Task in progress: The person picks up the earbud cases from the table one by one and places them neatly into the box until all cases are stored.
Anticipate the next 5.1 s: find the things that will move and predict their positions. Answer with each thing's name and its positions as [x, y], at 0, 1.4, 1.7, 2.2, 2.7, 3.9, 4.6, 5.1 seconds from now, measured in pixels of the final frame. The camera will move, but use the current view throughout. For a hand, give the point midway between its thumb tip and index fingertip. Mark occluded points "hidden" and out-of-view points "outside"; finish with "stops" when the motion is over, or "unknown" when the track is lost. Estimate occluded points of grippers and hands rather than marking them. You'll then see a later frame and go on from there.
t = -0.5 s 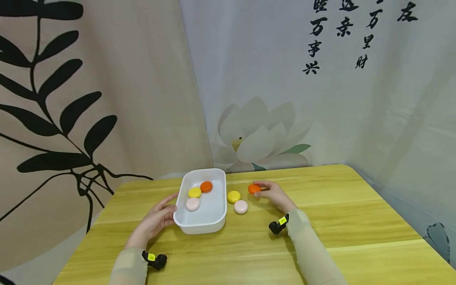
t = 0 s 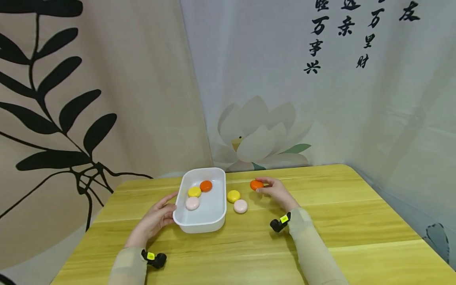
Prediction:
orange round earbud case: [256, 185] [261, 176] [260, 175] [257, 175] [258, 174] [261, 162] [256, 162] [248, 163]
right hand: [251, 184] [255, 175] [257, 173] [252, 174] [252, 174] [256, 162] [251, 162] [243, 163]

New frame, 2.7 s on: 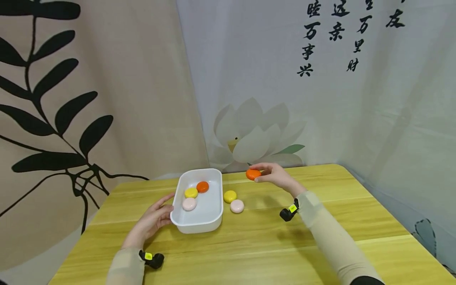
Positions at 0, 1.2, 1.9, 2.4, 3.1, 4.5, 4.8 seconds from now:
orange round earbud case: [254, 174] [256, 162] [252, 162] [244, 163] [236, 165] [215, 171] [210, 173]
right hand: [248, 174] [251, 162] [247, 162] [239, 163] [230, 165] [210, 172] [205, 174]

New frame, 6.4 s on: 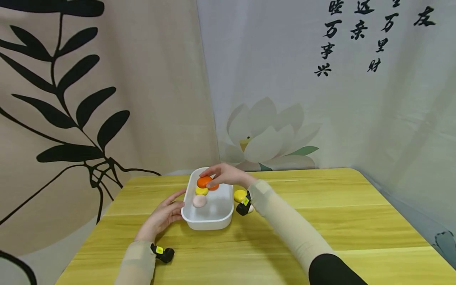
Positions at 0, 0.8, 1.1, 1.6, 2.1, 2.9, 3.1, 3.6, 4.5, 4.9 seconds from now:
orange round earbud case: [204, 182] [203, 189] [201, 190] [200, 192] [199, 192] [200, 218] stops
right hand: [200, 182] [198, 189] [196, 191] [194, 191] [193, 192] [195, 194] [196, 193] [206, 187] [241, 190] [243, 197]

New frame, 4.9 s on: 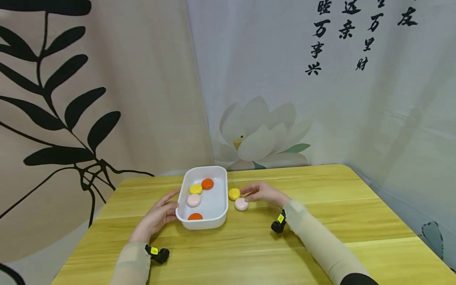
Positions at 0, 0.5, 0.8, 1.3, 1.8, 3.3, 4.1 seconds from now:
right hand: [238, 195] [236, 200] [235, 203] [236, 205] [236, 205] [237, 205] [237, 201]

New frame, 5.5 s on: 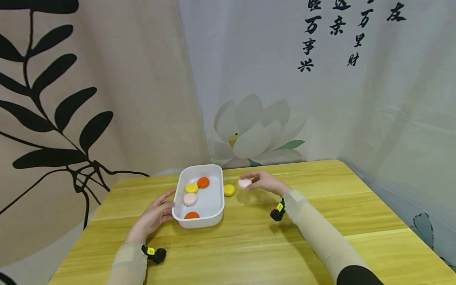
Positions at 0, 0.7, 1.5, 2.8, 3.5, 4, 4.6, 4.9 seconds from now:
pale pink round earbud case: [245, 184] [249, 178] [247, 170] [231, 167] [219, 171] [211, 175] [205, 185] [204, 188]
right hand: [239, 183] [243, 178] [241, 171] [225, 167] [214, 173] [205, 176] [199, 186] [198, 190]

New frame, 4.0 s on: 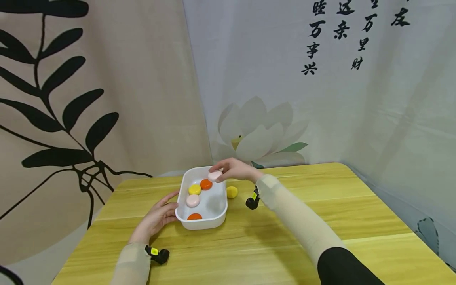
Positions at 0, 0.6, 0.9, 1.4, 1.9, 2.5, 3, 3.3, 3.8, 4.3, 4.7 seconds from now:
pale pink round earbud case: [215, 176] [209, 186] [208, 189] [215, 199] stops
right hand: [209, 177] [202, 188] [201, 191] [201, 193] [210, 181] [227, 178] [228, 186] [226, 188] stops

